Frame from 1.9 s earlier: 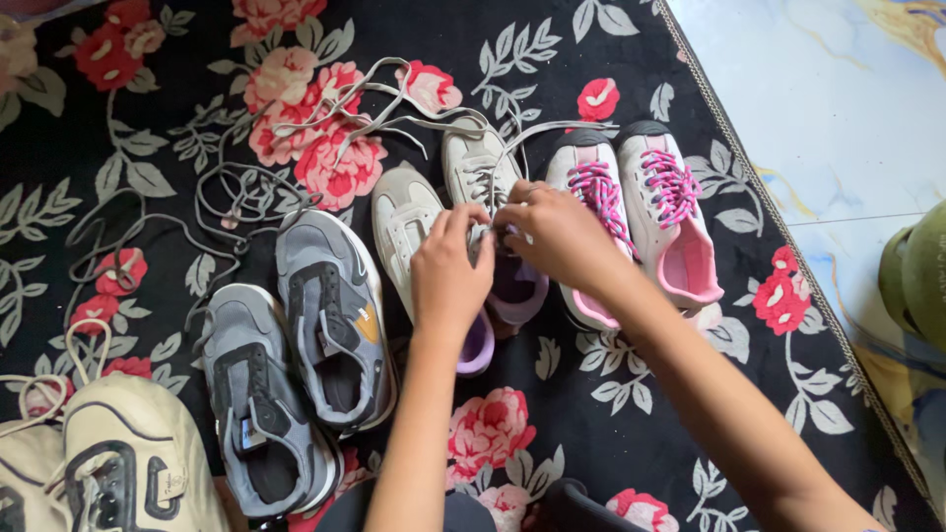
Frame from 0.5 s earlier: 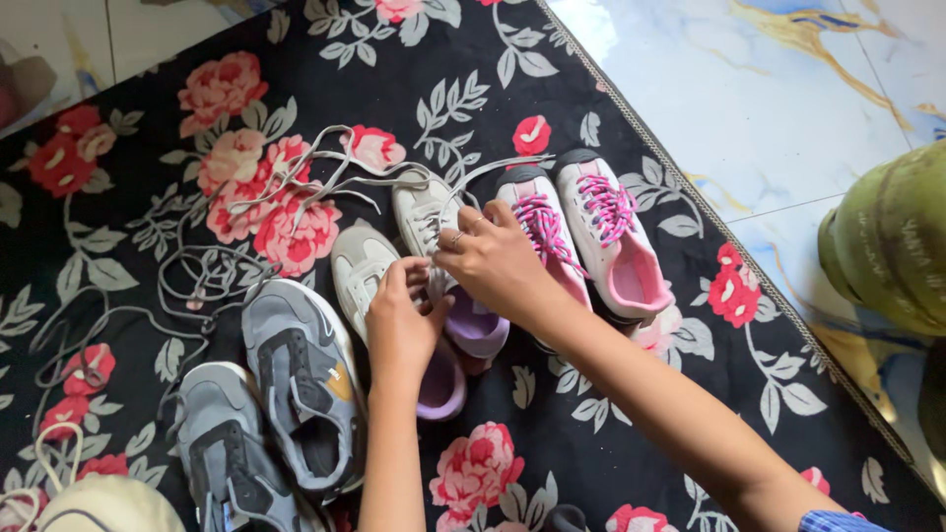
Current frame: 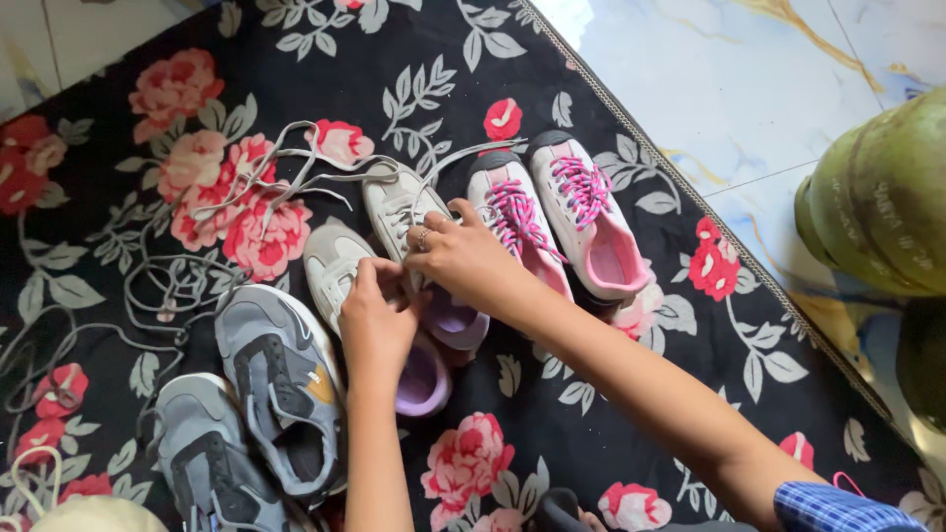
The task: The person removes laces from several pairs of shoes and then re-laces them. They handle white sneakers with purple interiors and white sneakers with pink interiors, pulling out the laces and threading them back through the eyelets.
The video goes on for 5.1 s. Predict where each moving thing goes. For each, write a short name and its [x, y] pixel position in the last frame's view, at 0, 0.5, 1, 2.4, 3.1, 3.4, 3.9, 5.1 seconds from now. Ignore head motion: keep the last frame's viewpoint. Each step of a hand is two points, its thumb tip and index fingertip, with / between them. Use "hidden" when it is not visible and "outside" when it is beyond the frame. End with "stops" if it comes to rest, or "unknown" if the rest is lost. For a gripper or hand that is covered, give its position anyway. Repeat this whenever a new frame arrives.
off-white shoelace: [411, 222] [430, 232] [423, 252] [403, 231] [409, 248] [406, 228] [404, 239] [419, 223]
left hand: [424, 292]/[394, 275] [419, 298]/[400, 274] [436, 285]/[392, 250] [385, 270]/[373, 244] [400, 268]/[393, 271] [400, 267]/[392, 274] [401, 272]/[394, 275] [412, 271]/[402, 274]
right hand: [434, 273]/[416, 270] [570, 35]/[573, 42] [420, 249]/[397, 235] [442, 283]/[427, 264] [407, 260]/[418, 251] [417, 261]/[405, 244] [413, 239]/[417, 231] [441, 220]/[411, 194]

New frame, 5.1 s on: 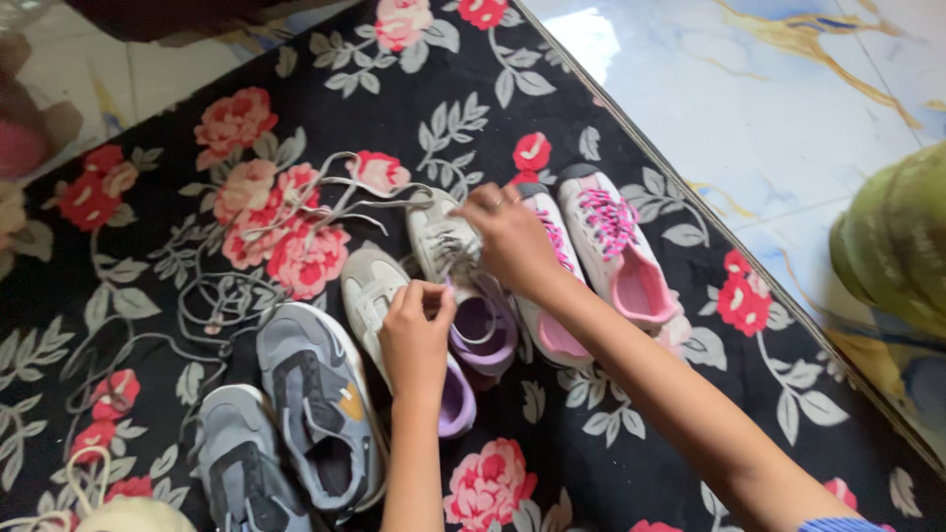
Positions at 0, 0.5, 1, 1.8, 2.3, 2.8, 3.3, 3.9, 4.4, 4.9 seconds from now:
white sneaker with purple lining: [461, 278] [454, 282] [453, 286] [459, 250] [441, 234] [445, 272] [453, 270] [458, 279] [451, 266] [449, 274]
off-white shoelace: [457, 247] [449, 253] [430, 258] [439, 229] [428, 221] [426, 247] [440, 247] [439, 227] [436, 247] [435, 244]
left hand: [449, 291]/[439, 294] [445, 293]/[435, 298] [435, 293]/[427, 293] [445, 265]/[426, 243] [430, 252]/[432, 237] [435, 291]/[434, 275] [444, 285]/[430, 273] [443, 282]/[432, 268] [440, 281]/[432, 286] [439, 285]/[433, 289]
right hand: [477, 245]/[450, 220] [495, 190]/[482, 183] [425, 231]/[428, 227] [468, 241]/[469, 233] [456, 249]/[464, 239] [449, 273]/[453, 269] [481, 260]/[465, 242] [428, 203]/[427, 180] [468, 238]/[468, 244] [465, 260]/[460, 251]

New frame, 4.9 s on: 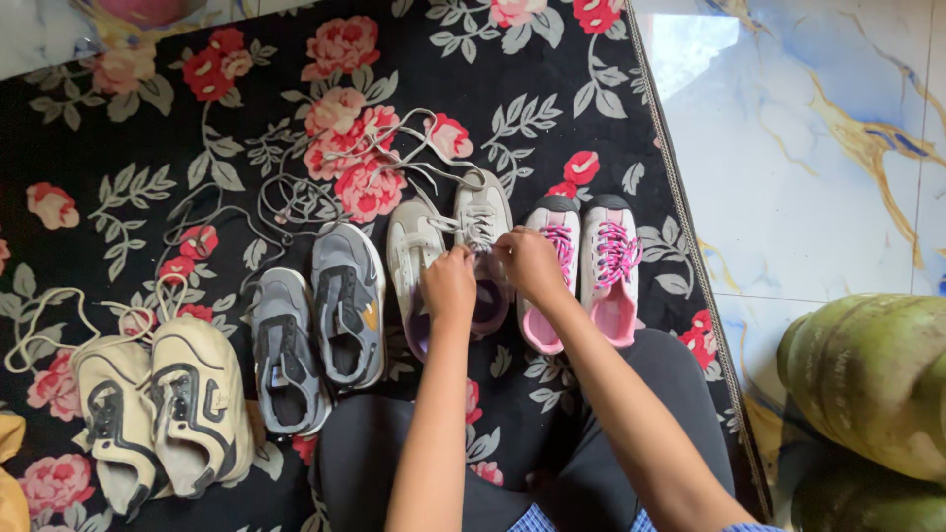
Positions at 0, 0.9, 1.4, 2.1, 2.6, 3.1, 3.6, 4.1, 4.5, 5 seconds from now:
white sneaker with purple lining: [482, 251] [478, 251] [483, 258] [486, 253] [487, 263] [486, 264] [480, 282] stops
off-white shoelace: [479, 232] [482, 231] [480, 238] [496, 224] [484, 227] [483, 237] [469, 248] [470, 243] [480, 242] [473, 260]
left hand: [472, 257]/[466, 257] [468, 258]/[463, 255] [464, 265]/[462, 240] [464, 276]/[450, 267] [473, 276]/[461, 272] [457, 276]/[448, 278] [464, 297]/[457, 279] [463, 287]/[450, 279] stops
right hand: [495, 253]/[494, 243] [588, 95]/[570, 119] [532, 232]/[520, 217] [456, 274]/[441, 263] [461, 260]/[466, 258] [481, 252]/[475, 250] [467, 254]/[466, 251] [467, 252]/[446, 247] [503, 178]/[500, 177] [471, 254]/[468, 255]

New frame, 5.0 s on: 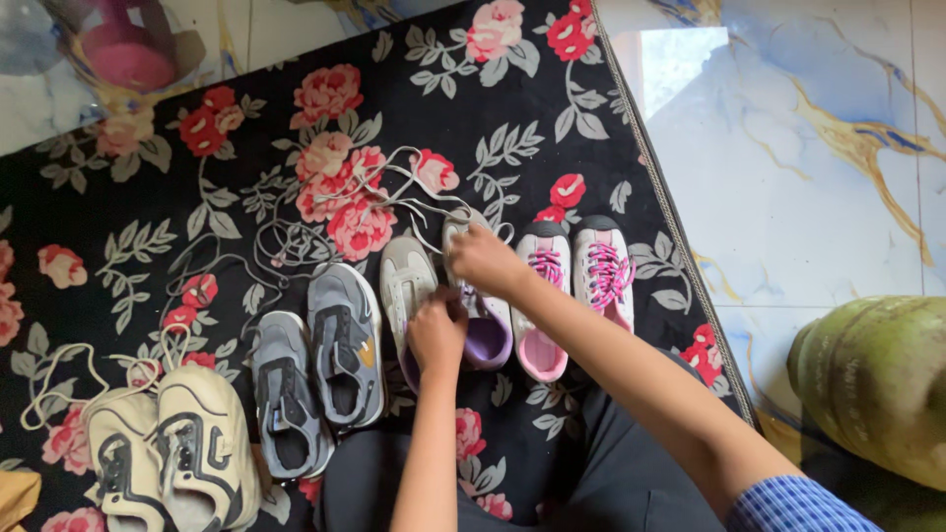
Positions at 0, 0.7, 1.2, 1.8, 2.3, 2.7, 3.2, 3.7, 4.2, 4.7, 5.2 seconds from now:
white sneaker with purple lining: [477, 293] [471, 293] [484, 291] [480, 299] [484, 274] [486, 286] [487, 295] [493, 298] [484, 277] stops
off-white shoelace: [469, 275] [464, 259] [475, 260] [473, 257] [482, 251] [484, 256] [481, 270] [493, 279] [483, 258] stops
left hand: [457, 301]/[449, 297] [460, 281]/[453, 272] [475, 276]/[471, 262] [460, 296]/[455, 267] [520, 324]/[503, 291] [524, 330]/[503, 289] [520, 338]/[490, 307] [503, 331]/[491, 314] [482, 280]/[465, 263] [467, 279]/[459, 269] [464, 283]/[459, 270]
right hand: [466, 269]/[463, 269] [485, 277]/[485, 267] [483, 273]/[479, 278] [475, 277]/[472, 269] [501, 258]/[501, 249] [513, 222]/[504, 196] [515, 297]/[503, 283] [545, 295]/[545, 271] [499, 269]/[515, 276] [630, 204]/[655, 179] [489, 284]/[498, 254]

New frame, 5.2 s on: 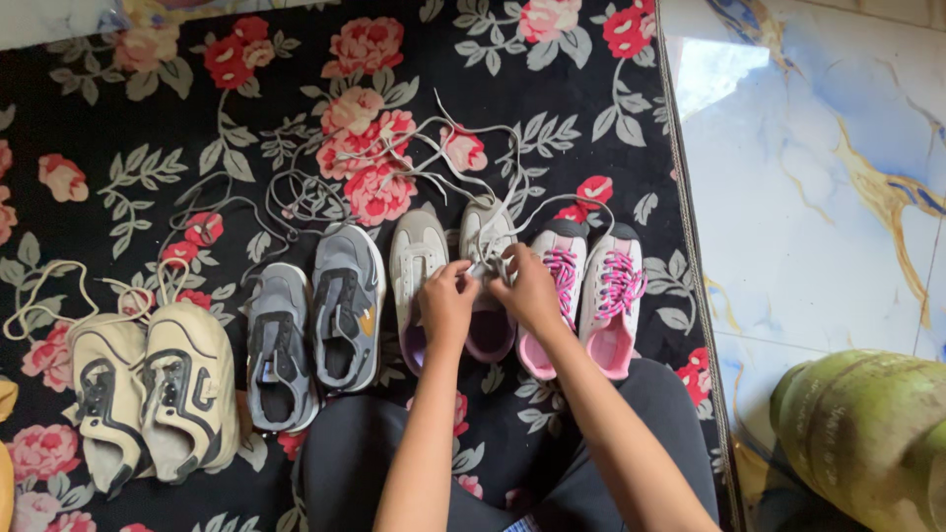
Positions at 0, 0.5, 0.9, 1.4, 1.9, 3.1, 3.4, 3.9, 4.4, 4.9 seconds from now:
off-white shoelace: [491, 248] [490, 252] [483, 266] [483, 269] [484, 264] [486, 266] [482, 264] [487, 251] [466, 266] [475, 260]
left hand: [468, 276]/[464, 262] [471, 278]/[463, 263] [477, 282]/[463, 277] [477, 288]/[465, 285] [482, 294]/[464, 287] [471, 298]/[470, 280] [468, 296]/[469, 280] [473, 298]/[466, 282] [482, 295]/[460, 281] [486, 289]/[481, 288]
right hand: [493, 281]/[506, 253] [513, 298]/[520, 290] [485, 262]/[482, 254] [483, 270]/[485, 265] [488, 270]/[480, 265] [500, 255]/[483, 251] [466, 251]/[449, 239] [533, 161]/[547, 121] [480, 276]/[463, 262] [498, 275]/[503, 272]

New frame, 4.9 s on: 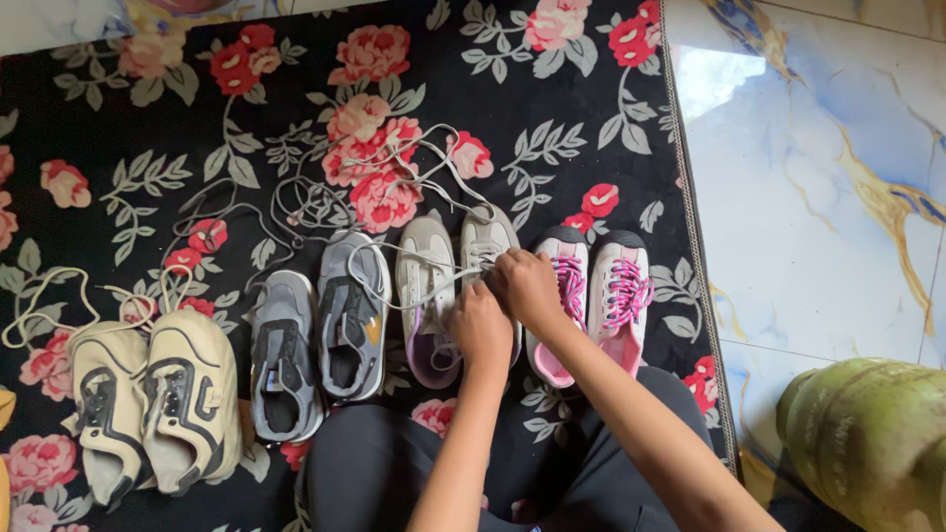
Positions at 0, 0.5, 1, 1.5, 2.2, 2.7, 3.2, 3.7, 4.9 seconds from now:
off-white shoelace: [479, 265] [486, 265] [491, 262] [492, 259] [489, 261] [491, 252] [486, 260] [500, 270] [496, 248]
left hand: [490, 293]/[484, 292] [500, 293]/[493, 298] [500, 295]/[491, 294] [503, 298]/[492, 298] [505, 293]/[497, 295] [506, 292]/[495, 289] [505, 294]/[489, 284] [485, 267]/[479, 256] [499, 286]/[477, 282]
right hand: [501, 280]/[506, 277] [506, 260]/[510, 244] [514, 188]/[526, 179] [530, 199]/[540, 204] [508, 260]/[527, 243] [537, 136]/[548, 140] [584, 107]/[587, 108] [538, 270]/[531, 247] [520, 224]/[520, 221]

